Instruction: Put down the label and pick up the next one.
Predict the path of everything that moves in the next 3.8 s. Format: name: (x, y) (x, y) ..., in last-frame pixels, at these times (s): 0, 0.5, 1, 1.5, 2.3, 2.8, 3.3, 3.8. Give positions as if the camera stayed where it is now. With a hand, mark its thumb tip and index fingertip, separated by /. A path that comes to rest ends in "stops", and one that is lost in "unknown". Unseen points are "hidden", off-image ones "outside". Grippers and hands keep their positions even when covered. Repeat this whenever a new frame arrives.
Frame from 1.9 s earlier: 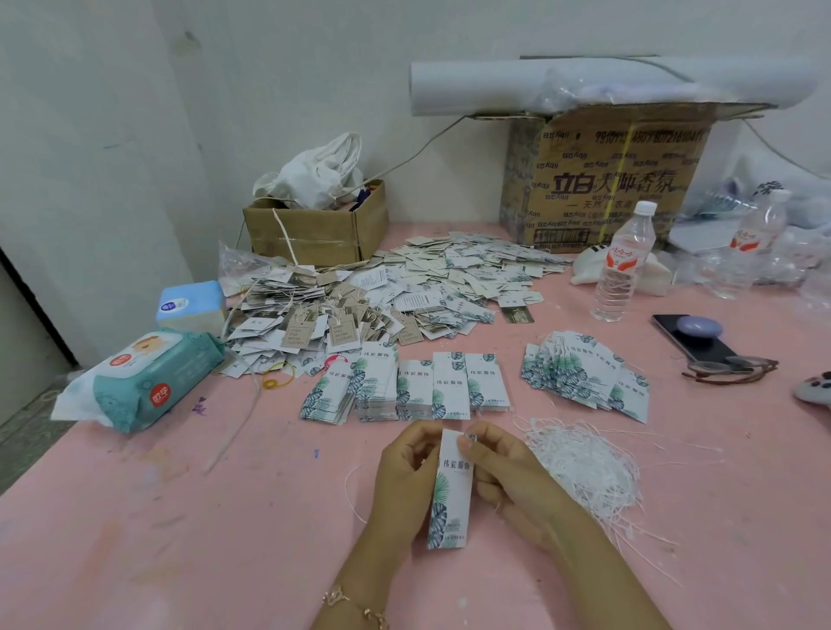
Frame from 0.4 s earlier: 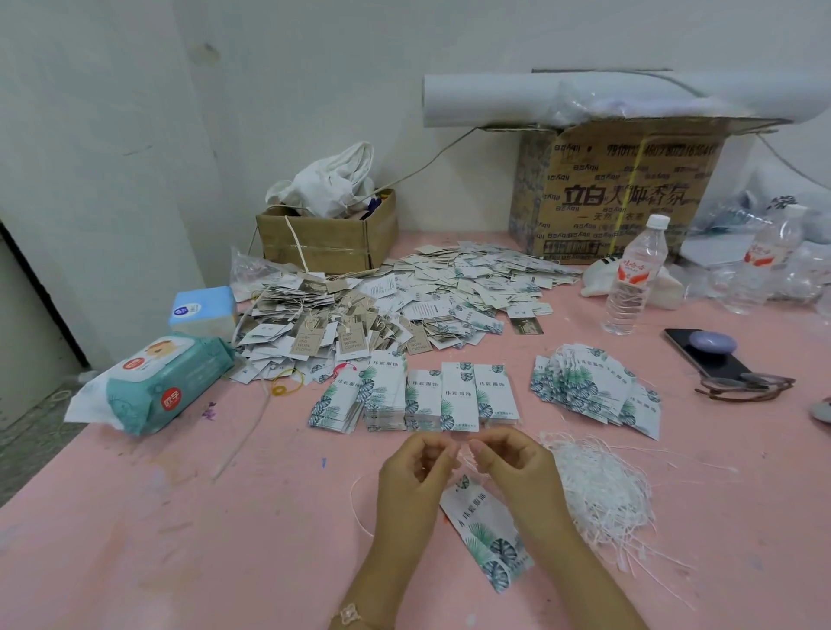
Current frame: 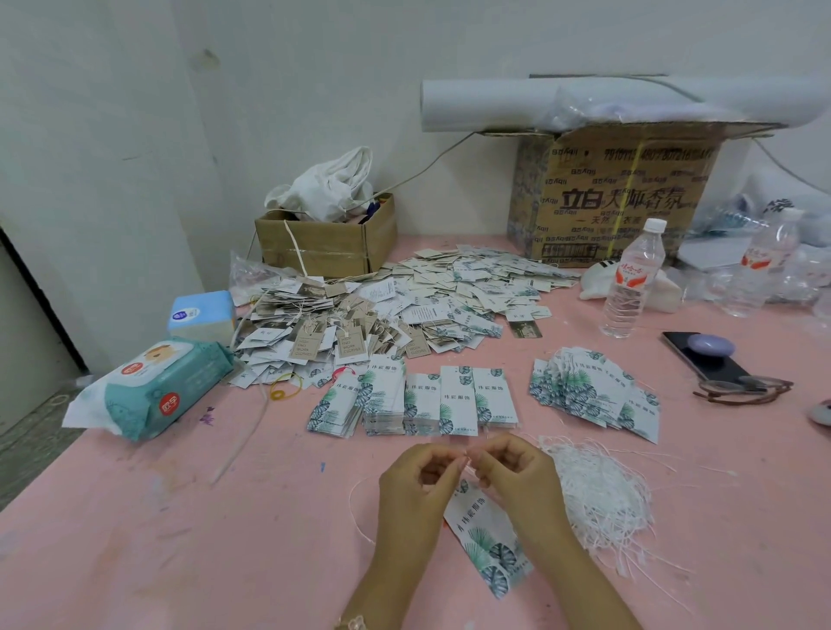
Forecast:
white leaf-print label: (488, 539) (487, 538) (484, 537) (481, 542) (486, 543) (443, 489) (449, 441) (527, 393)
thin white string: (465, 462) (464, 462) (463, 463) (458, 470) (463, 468) (394, 431) (388, 430) hidden
left hand: (463, 459)/(469, 449) (463, 459)/(468, 452) (465, 460)/(463, 453) (464, 465)/(446, 458) (462, 459)/(467, 464) (374, 424)/(394, 424) (370, 427)/(382, 431) (413, 447)/(438, 449)
right hand: (464, 454)/(469, 456) (464, 456)/(467, 459) (465, 452)/(464, 455) (459, 458)/(457, 461) (463, 453)/(464, 459) (444, 480)/(438, 437) (470, 452)/(473, 452) (540, 411)/(542, 410)

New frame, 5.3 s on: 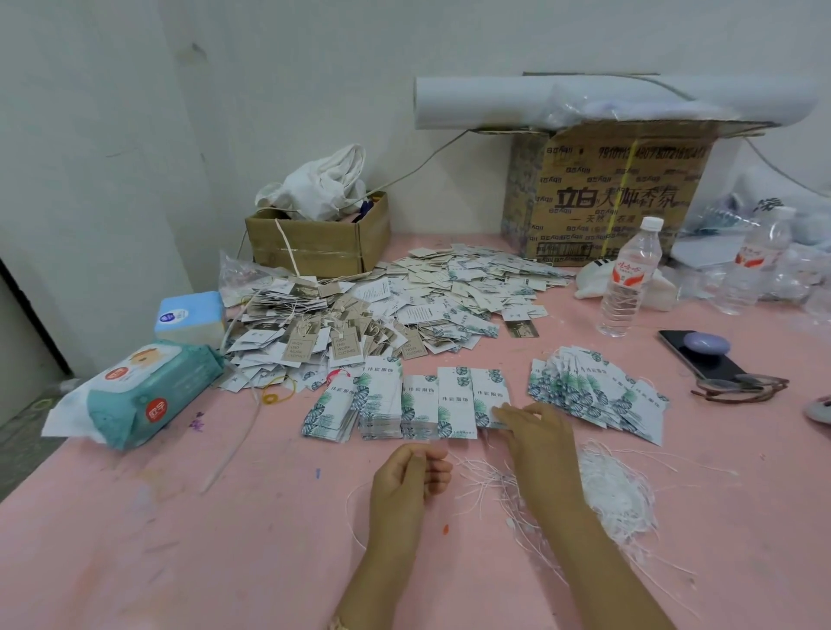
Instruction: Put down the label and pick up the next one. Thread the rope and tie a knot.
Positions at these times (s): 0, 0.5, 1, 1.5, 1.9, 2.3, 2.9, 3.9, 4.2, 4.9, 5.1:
white leaf-print label: (491, 396) (494, 400) (426, 429) (393, 441) (384, 449) (382, 451) (400, 455) (421, 464) (423, 465) (411, 460) (413, 461)
white leaf-print label: (419, 400) (419, 400) (419, 400) (419, 400) (419, 400) (419, 400) (427, 405) (429, 482) (427, 473) (415, 467) (415, 467)
left hand: (417, 454)/(443, 458) (418, 455)/(444, 459) (417, 431)/(437, 431) (391, 441)/(400, 427) (391, 445)/(387, 421) (379, 453)/(382, 428) (398, 455)/(400, 425) (424, 456)/(431, 432) (420, 454)/(430, 430) (426, 454)/(440, 438) (442, 453)/(442, 434)
right hand: (506, 461)/(499, 431) (516, 443)/(510, 411) (461, 435)/(459, 434) (458, 451)/(451, 444) (421, 461)/(413, 417) (437, 450)/(427, 428) (453, 413)/(451, 403) (435, 481)/(428, 469) (489, 458)/(496, 441) (474, 460)/(480, 469) (473, 452)/(475, 460)

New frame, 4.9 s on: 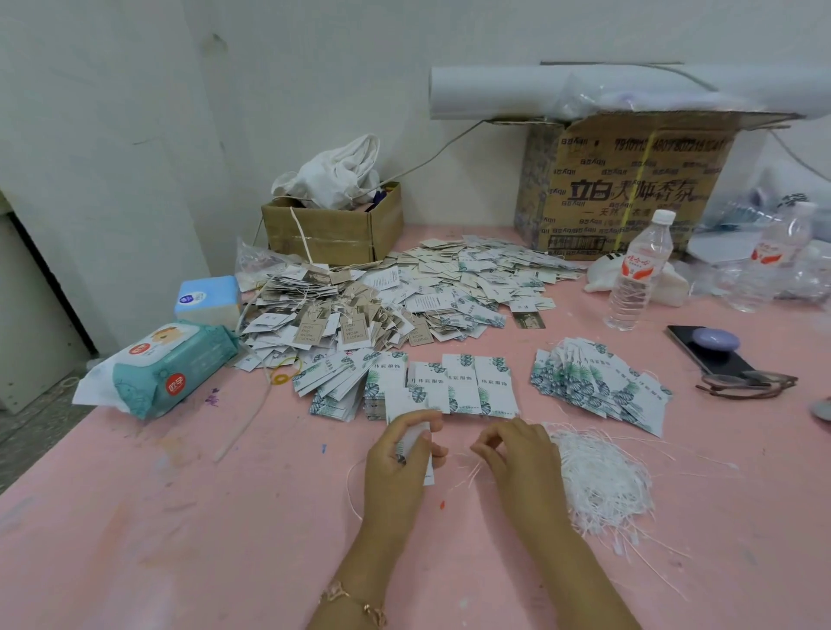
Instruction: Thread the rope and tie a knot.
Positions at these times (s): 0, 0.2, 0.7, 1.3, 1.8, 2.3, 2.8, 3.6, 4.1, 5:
white leaf-print label: (410, 436) (412, 438) (421, 431) (409, 445) (394, 444) (398, 446) (428, 447) (430, 448) (428, 449) (439, 441)
white leaf-print label: (414, 444) (414, 444) (422, 440) (415, 455) (396, 453) (402, 454) (433, 459) (434, 459) (432, 458) (445, 460)
thin white string: (473, 469) (470, 469) (464, 449) (457, 433) (447, 429) (415, 426) (450, 438) (457, 434) (461, 432) (475, 416)
left hand: (426, 433)/(440, 419) (442, 433)/(442, 415) (470, 445)/(464, 437) (420, 421)/(423, 414) (400, 415)/(401, 407) (406, 420)/(411, 419) (457, 431)/(454, 431) (452, 435)/(456, 429) (460, 437)/(456, 436) (455, 446)/(437, 386)
right hand: (473, 442)/(478, 451) (471, 434)/(474, 441) (454, 438)/(462, 455) (495, 419)/(506, 467) (514, 418)/(521, 460) (509, 419)/(506, 431) (445, 446)/(447, 429) (461, 432)/(458, 428) (467, 428)/(472, 408) (481, 417)/(480, 421)

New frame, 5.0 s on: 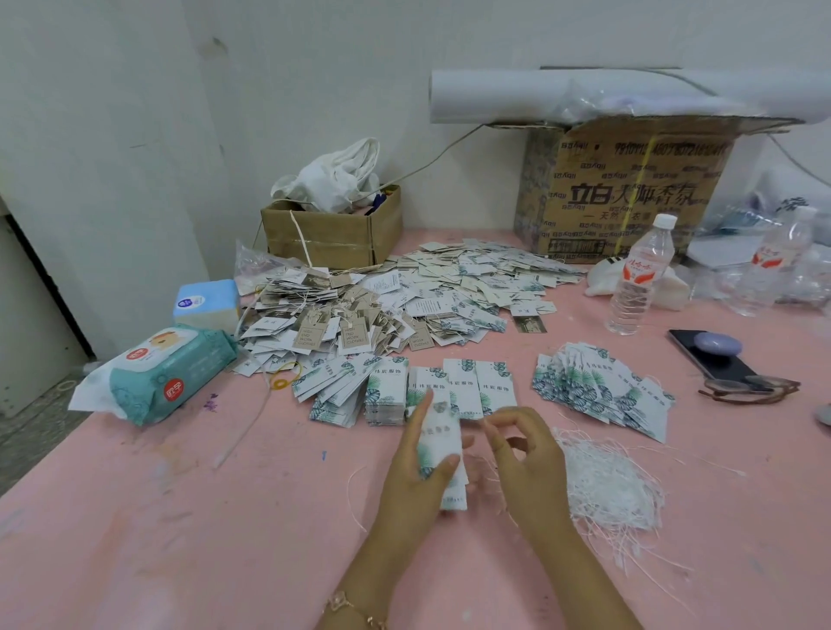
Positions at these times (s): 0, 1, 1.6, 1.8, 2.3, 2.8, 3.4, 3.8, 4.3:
white leaf-print label: (441, 448) (448, 467) (462, 441) (463, 440) (461, 439) (463, 445) (464, 446) (463, 446) (462, 469)
white leaf-print label: (448, 468) (449, 474) hidden hidden hidden (463, 446) (464, 447) (463, 447) (465, 474)
thin white string: (478, 422) (487, 419) (469, 438) (469, 437) (468, 433) (482, 431) (496, 429) (492, 430) (479, 424)
left hand: (457, 453)/(439, 392) (454, 449)/(461, 413) (451, 454)/(478, 417) (450, 457)/(476, 420) (452, 452)/(480, 418) (463, 453)/(488, 434) (469, 457)/(488, 422) (465, 457)/(481, 416) (473, 448)/(479, 414)
right hand: (483, 424)/(482, 427) (489, 420)/(489, 433) (468, 440)/(474, 454) (472, 439)/(477, 453) (468, 430)/(471, 443) (475, 438)/(480, 433) (474, 428)/(485, 426) (472, 428)/(479, 430) (471, 431)/(476, 426)

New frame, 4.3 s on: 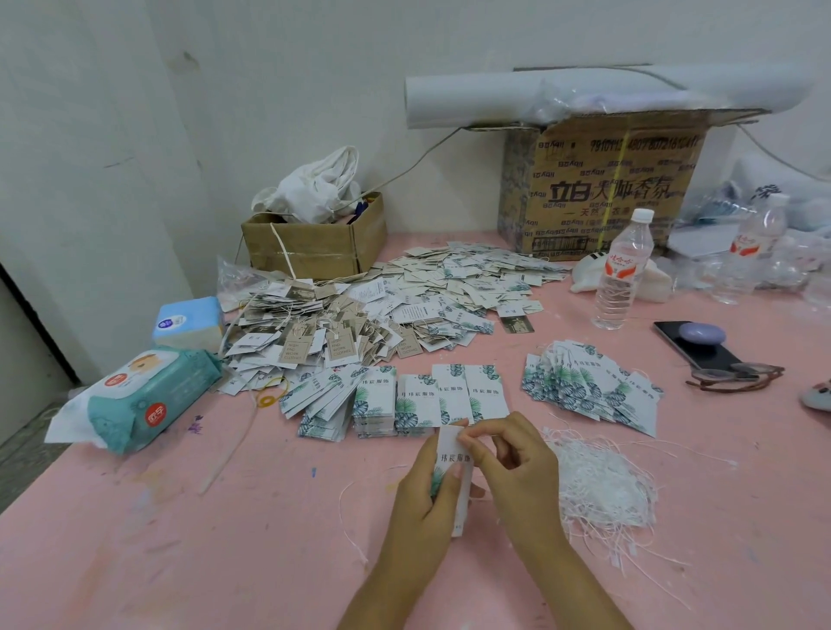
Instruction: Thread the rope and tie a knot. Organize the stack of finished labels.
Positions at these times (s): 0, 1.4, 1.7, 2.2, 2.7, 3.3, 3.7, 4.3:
white leaf-print label: (453, 478) (453, 508) (438, 486) (422, 481) (459, 496) (467, 513) stops
white leaf-print label: (456, 483) (454, 512) (441, 489) (424, 484) (464, 496) (470, 514) stops
thin white string: (467, 431) (477, 450) (465, 439) (450, 431) (457, 439) (449, 455) stops
left hand: (463, 457)/(467, 421) (452, 466)/(460, 458) (408, 440)/(413, 441) (371, 435)/(379, 439) (420, 444)/(423, 447) (445, 452)/(445, 445) (449, 456)/(452, 451) (447, 458)/(452, 453)
right hand: (461, 439)/(464, 434) (455, 454)/(465, 457) (476, 433)/(469, 428) (495, 423)/(490, 414) (478, 428)/(472, 419) (453, 447)/(447, 447) (448, 455)/(455, 459) (450, 449)/(453, 453)

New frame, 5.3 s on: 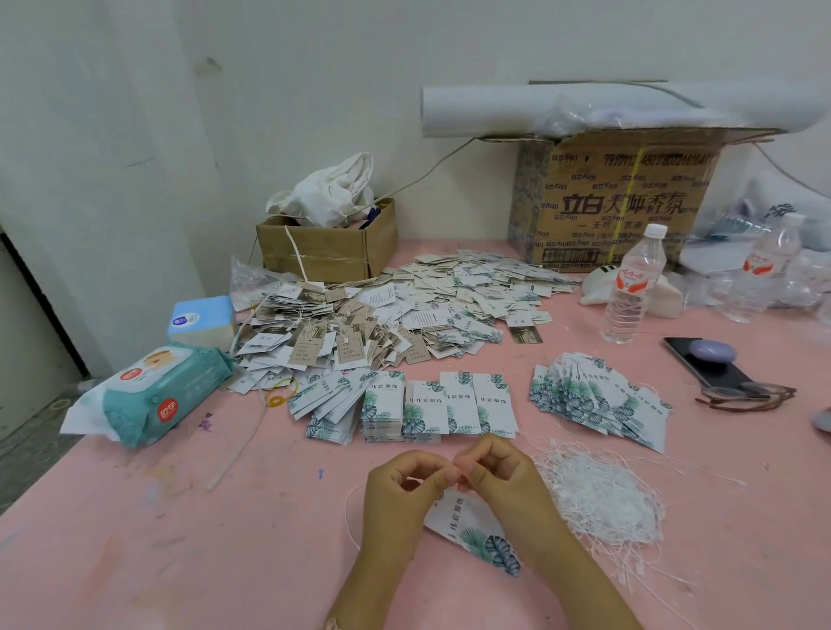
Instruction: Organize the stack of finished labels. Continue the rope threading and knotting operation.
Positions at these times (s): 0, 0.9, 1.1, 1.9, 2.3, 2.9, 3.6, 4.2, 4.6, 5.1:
white leaf-print label: (473, 530) (477, 524) (446, 498) (452, 443) (530, 394) (538, 382) stops
white leaf-print label: (474, 531) (479, 525) (448, 499) (456, 442) (532, 394) (540, 383) stops
thin white string: (456, 477) (426, 464) (400, 446) (394, 440) hidden hidden hidden hidden hidden hidden
white leaf-print label: (495, 403) (495, 403) (495, 403) (495, 403) (495, 403) (495, 403) (493, 407) (488, 403) (403, 431) (392, 430)
left hand: (461, 470)/(459, 474) (418, 439)/(426, 444) (382, 430)/(396, 420) (377, 438)/(387, 440) (400, 451)/(411, 450) (405, 453)/(418, 451) (406, 454)/(420, 454) (416, 448)/(438, 437) (410, 444)/(430, 436) (394, 444)/(403, 432)
right hand: (455, 463)/(460, 471) (445, 464)/(446, 428) (438, 484)/(436, 447) (476, 443)/(476, 446) (547, 407)/(544, 409) (594, 399)/(602, 391) (490, 445)/(485, 412) (500, 416)/(499, 402) (426, 457)/(428, 465) (445, 469)/(436, 435)

